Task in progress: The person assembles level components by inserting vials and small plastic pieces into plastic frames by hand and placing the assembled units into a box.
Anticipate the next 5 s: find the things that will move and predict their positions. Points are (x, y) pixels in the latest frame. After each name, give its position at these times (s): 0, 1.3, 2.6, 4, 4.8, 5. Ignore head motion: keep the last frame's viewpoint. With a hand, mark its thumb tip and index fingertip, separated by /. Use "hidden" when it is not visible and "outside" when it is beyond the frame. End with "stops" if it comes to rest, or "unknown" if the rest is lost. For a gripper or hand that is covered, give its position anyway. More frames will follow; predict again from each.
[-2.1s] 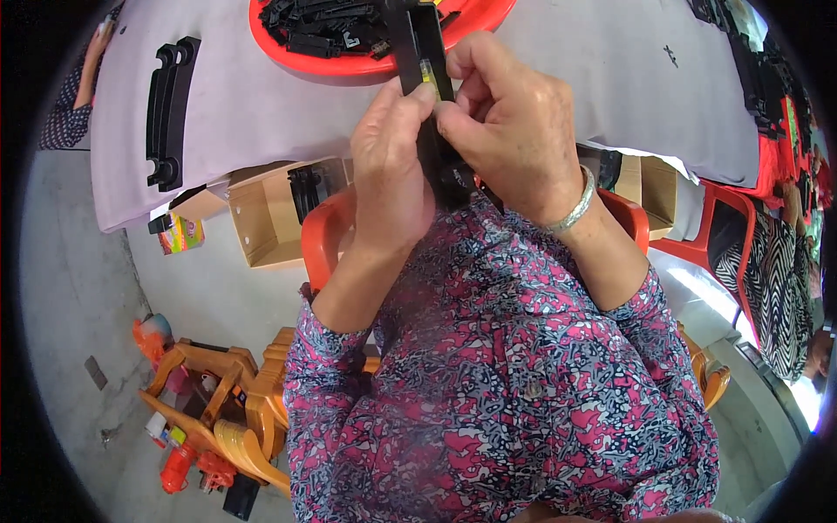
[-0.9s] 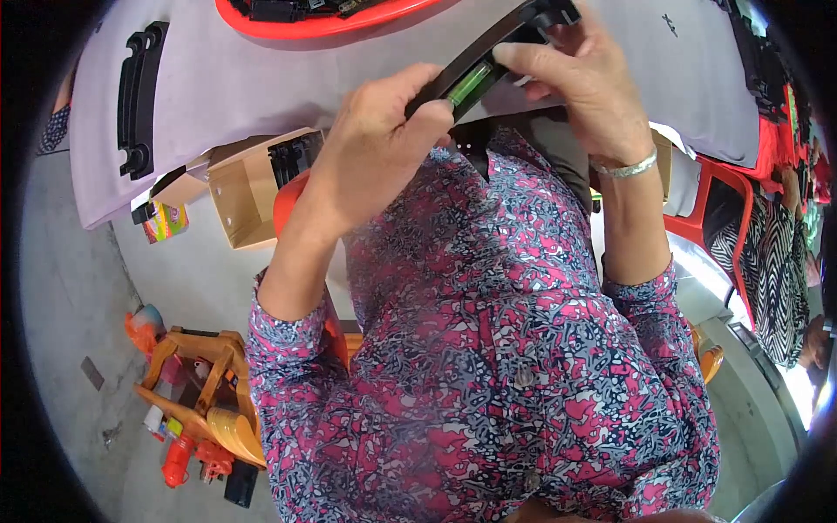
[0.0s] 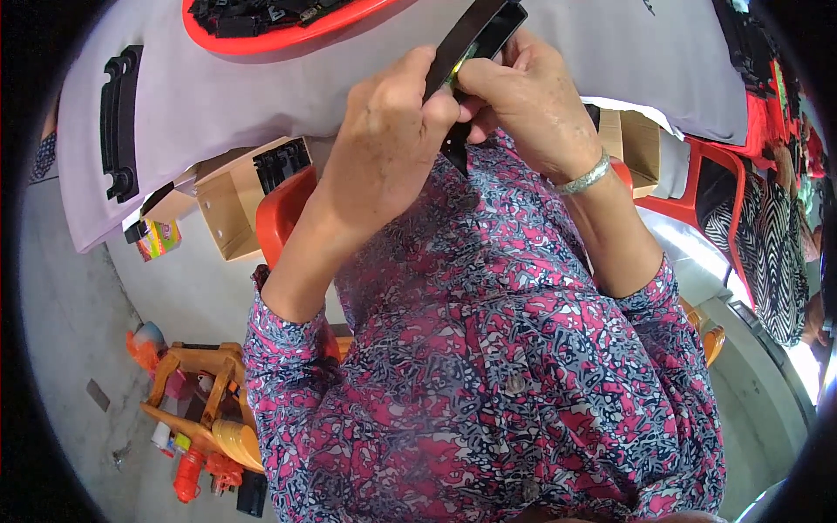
black plastic level frame: (460, 68) (450, 64) (447, 59) (429, 59) (397, 34) (379, 35)
left hand: (451, 87)/(454, 60) (442, 90)/(437, 72) (437, 106)/(430, 78) (383, 91)/(377, 63) (386, 47)/(390, 23) (370, 48)/(379, 18)
right hand: (458, 73)/(457, 65) (459, 54)/(451, 60) (450, 72)/(448, 93) (468, 49)/(499, 7) (424, 49)/(425, 40) (404, 46)/(410, 36)

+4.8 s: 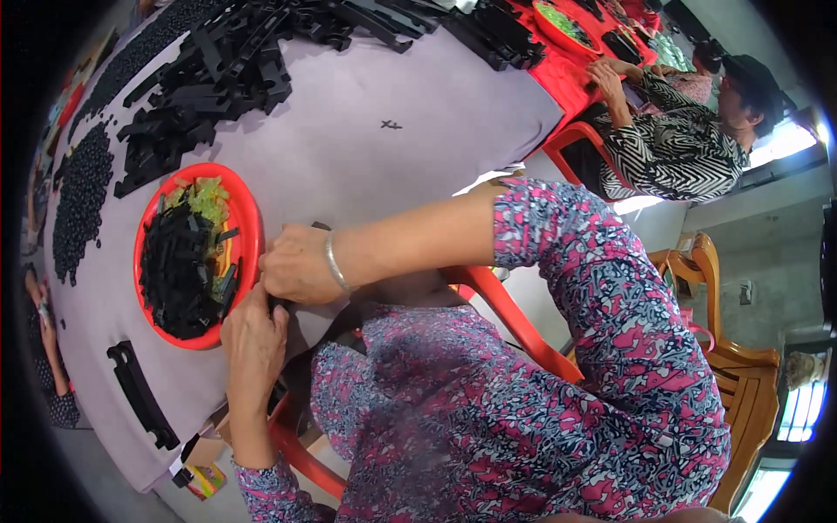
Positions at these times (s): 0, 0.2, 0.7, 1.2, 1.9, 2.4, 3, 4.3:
black plastic level frame: (275, 295) (266, 302) (272, 289) (267, 292) (275, 286) (276, 282) (292, 269) (307, 281)
yellow-green bubble vial: hidden hidden hidden hidden hidden (279, 283) hidden (306, 288)
left hand: (273, 311)/(266, 292) (266, 314)/(260, 290) (262, 308)/(255, 284) (264, 307)/(257, 305) (266, 304)/(262, 298) (275, 302)/(273, 299) (308, 302)/(297, 278) (346, 314)/(293, 291)
right hand: (295, 292)/(293, 285) (284, 299)/(283, 288) (276, 299)/(273, 287) (276, 306)/(266, 297) (274, 303)/(268, 294) (279, 271)/(256, 266) (284, 229)/(295, 175) (296, 233)/(273, 247)

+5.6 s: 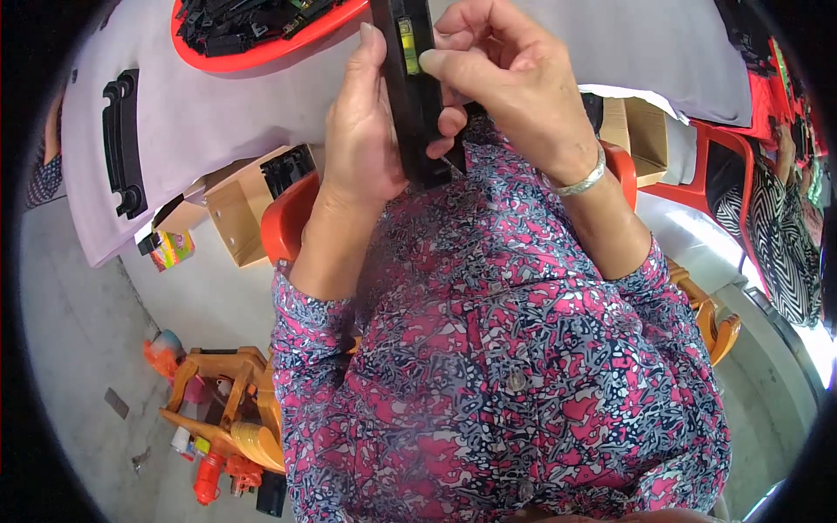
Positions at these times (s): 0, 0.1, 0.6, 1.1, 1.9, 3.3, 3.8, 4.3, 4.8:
black plastic level frame: (411, 65) (408, 64) (406, 60) (406, 59) (397, 64) (428, 60) (425, 58) (421, 74) (415, 76)
yellow-green bubble vial: (409, 48) (406, 51) (409, 53) hidden hidden hidden hidden (426, 73) (419, 75)
left hand: (342, 31)/(450, 50) (347, 33)/(460, 53) (363, 44)/(437, 55) (361, 43)/(429, 48) (359, 42)/(417, 48) (429, 60)/(441, 39) (427, 55)/(439, 44) (422, 71)/(432, 58) (406, 82)/(419, 59)
right hand: (429, 54)/(441, 44) (423, 59)/(438, 47) (432, 61)/(432, 46) (425, 71)/(430, 60) (410, 71)/(413, 59) (433, 9)/(426, 10) (432, 8)/(436, 15) (427, 5)/(437, 17) (420, 3)/(430, 14)

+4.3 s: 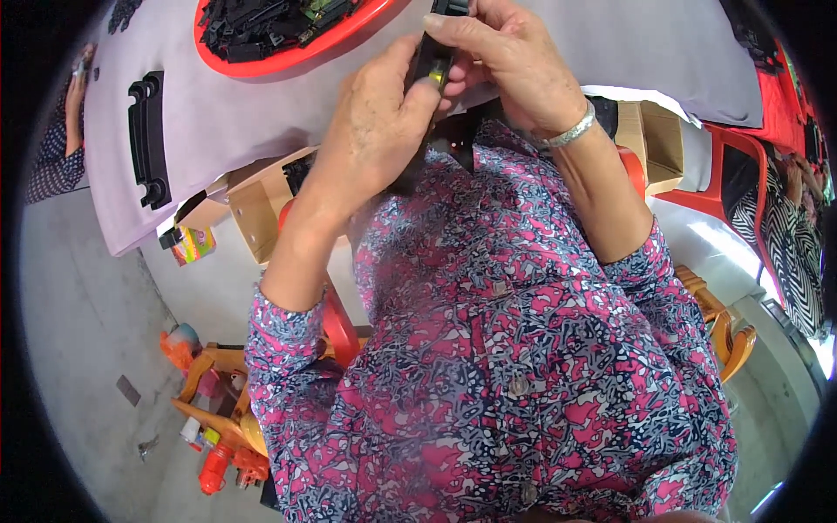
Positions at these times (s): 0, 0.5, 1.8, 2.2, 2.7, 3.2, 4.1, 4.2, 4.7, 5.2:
black plastic level frame: (430, 78) (425, 81) (426, 138) (430, 137) (425, 130) (441, 127) (481, 83) (479, 75) (460, 80) (414, 43)
yellow-green bubble vial: (435, 77) (429, 80) (427, 149) (430, 140) (425, 132) (444, 129) hidden hidden hidden (402, 32)
small black plastic cover piece: hidden hidden hidden hidden hidden hidden outside outside outside (503, 59)
left hand: (431, 76)/(442, 63) (417, 86)/(430, 64) (419, 181)/(444, 118) (427, 173)/(443, 110) (418, 166)/(437, 119) (427, 113)/(456, 113) (455, 107)/(436, 34) (394, 67)/(425, 37) (478, 107)/(482, 89) (484, 66)/(444, 31)
right hand: (433, 13)/(444, 24) (426, 12)/(437, 21) outside outside outside outside outside outside outside (521, 52)/(495, 51)

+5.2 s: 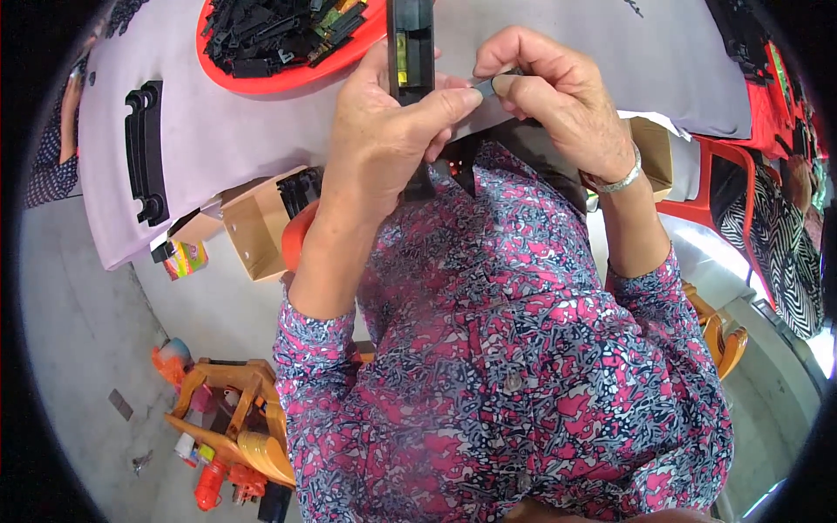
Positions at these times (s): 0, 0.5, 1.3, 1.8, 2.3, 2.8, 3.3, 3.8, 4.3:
black plastic level frame: (412, 72) (403, 74) (399, 77) (420, 96) (447, 117) (440, 121) (433, 130) (441, 121) (447, 125)
yellow-green bubble vial: (402, 61) (393, 72) (389, 76) (412, 92) (442, 114) (435, 121) (437, 114) (440, 107) hidden
small black plastic cover piece: (492, 86) (484, 84) (476, 79) (493, 85) (465, 79) (448, 92) (437, 121) (449, 115) (453, 116)
left hand: (475, 94)/(438, 59) (468, 98)/(430, 60) (464, 95)/(426, 64) (476, 124)/(449, 80) (475, 161)/(479, 126) (470, 130)/(468, 99) (441, 150)/(448, 113) (436, 140)/(448, 111) (442, 139)/(451, 119)
right hand: (507, 79)/(485, 78) (509, 72)/(508, 71) (480, 82)/(475, 88) (515, 53)/(503, 47) (472, 71)/(475, 56) (467, 77)/(455, 65) (450, 84)/(446, 92) (467, 83)/(464, 93) (468, 79)/(466, 91)

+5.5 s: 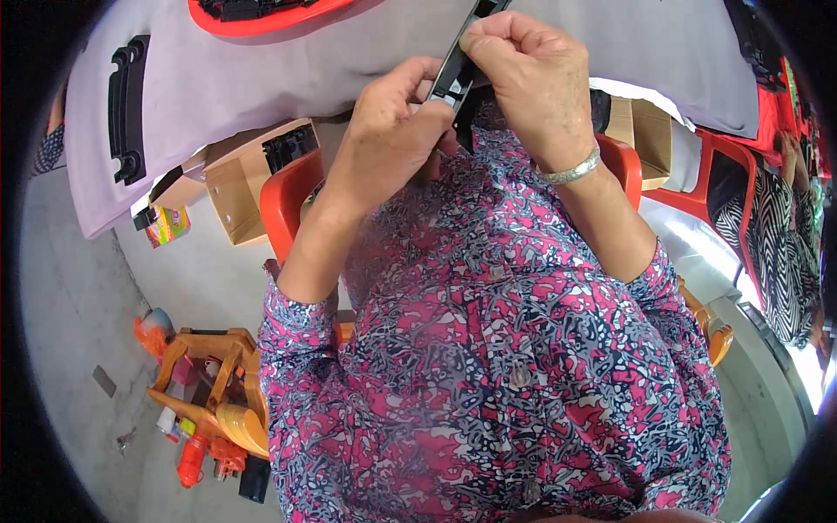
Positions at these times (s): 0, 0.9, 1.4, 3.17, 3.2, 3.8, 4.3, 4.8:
black plastic level frame: (452, 81) (451, 81) (449, 75) (446, 66) (445, 66) (448, 66) (445, 58) (439, 55)
left hand: (440, 107)/(459, 83) (439, 88)/(459, 72) (436, 90)/(453, 85) (436, 88)/(450, 80) (437, 87)/(450, 79) (452, 74)/(448, 89) (444, 73)/(426, 90) (435, 62)/(438, 92)
right hand: (472, 37)/(468, 40) (471, 39)/(466, 39) (475, 41)/(464, 46) (465, 47)/(456, 37) (465, 47)/(455, 37) (460, 46)/(454, 45) (457, 47)/(449, 42) (451, 58)/(442, 43)

